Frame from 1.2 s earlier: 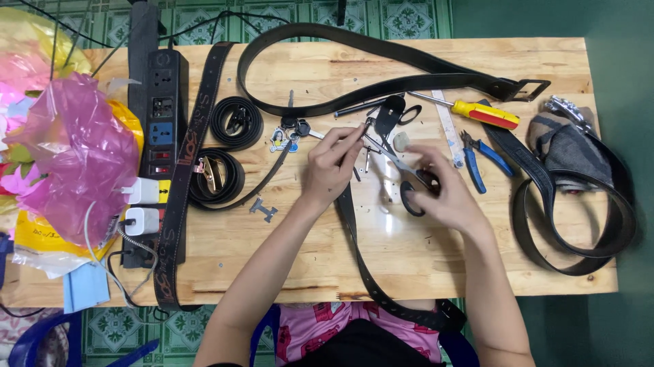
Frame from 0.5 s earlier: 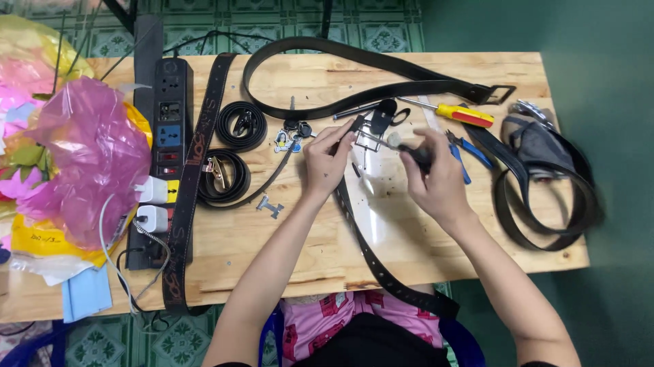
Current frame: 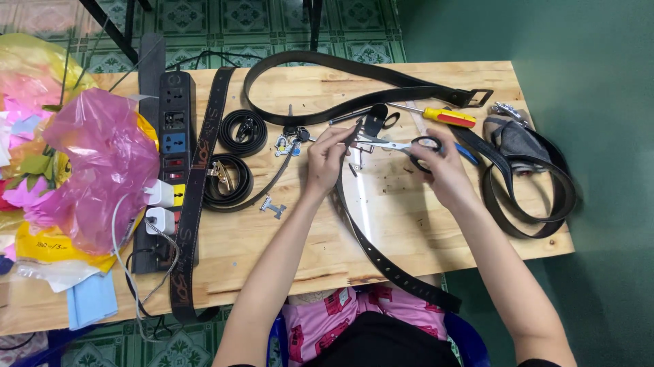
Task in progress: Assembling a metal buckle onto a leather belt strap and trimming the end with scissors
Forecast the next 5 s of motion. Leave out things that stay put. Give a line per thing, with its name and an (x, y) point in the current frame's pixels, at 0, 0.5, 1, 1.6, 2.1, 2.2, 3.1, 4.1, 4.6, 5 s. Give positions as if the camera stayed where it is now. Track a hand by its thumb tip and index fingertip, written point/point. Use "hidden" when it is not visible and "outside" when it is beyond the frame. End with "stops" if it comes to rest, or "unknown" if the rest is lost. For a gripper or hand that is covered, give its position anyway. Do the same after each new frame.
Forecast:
left hand: (343, 144)/(353, 128) (362, 146)/(358, 130) (365, 151)/(361, 134) (367, 149)/(363, 134) (357, 137)/(361, 127) stops
right hand: (410, 146)/(428, 130) (415, 151)/(432, 128) (438, 143)/(437, 145) (432, 164)/(418, 141) (419, 157)/(420, 156) (418, 158)/(418, 157) (429, 153)/(428, 138) (419, 167)/(415, 169) (417, 165)/(417, 162) (419, 155)/(424, 135)

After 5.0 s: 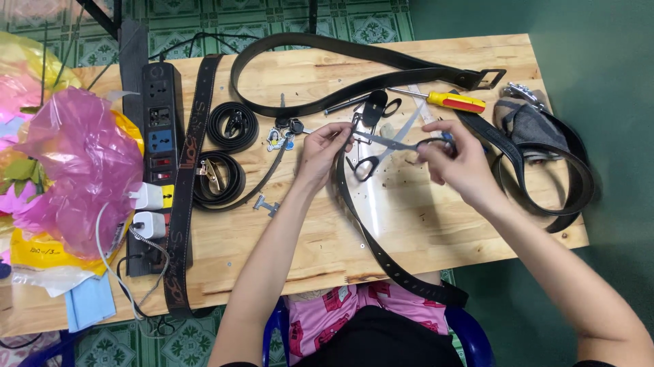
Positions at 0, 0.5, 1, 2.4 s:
right hand: (419, 151)/(424, 127) (411, 156)/(409, 161) (411, 161)/(418, 166) (413, 156)/(395, 155)

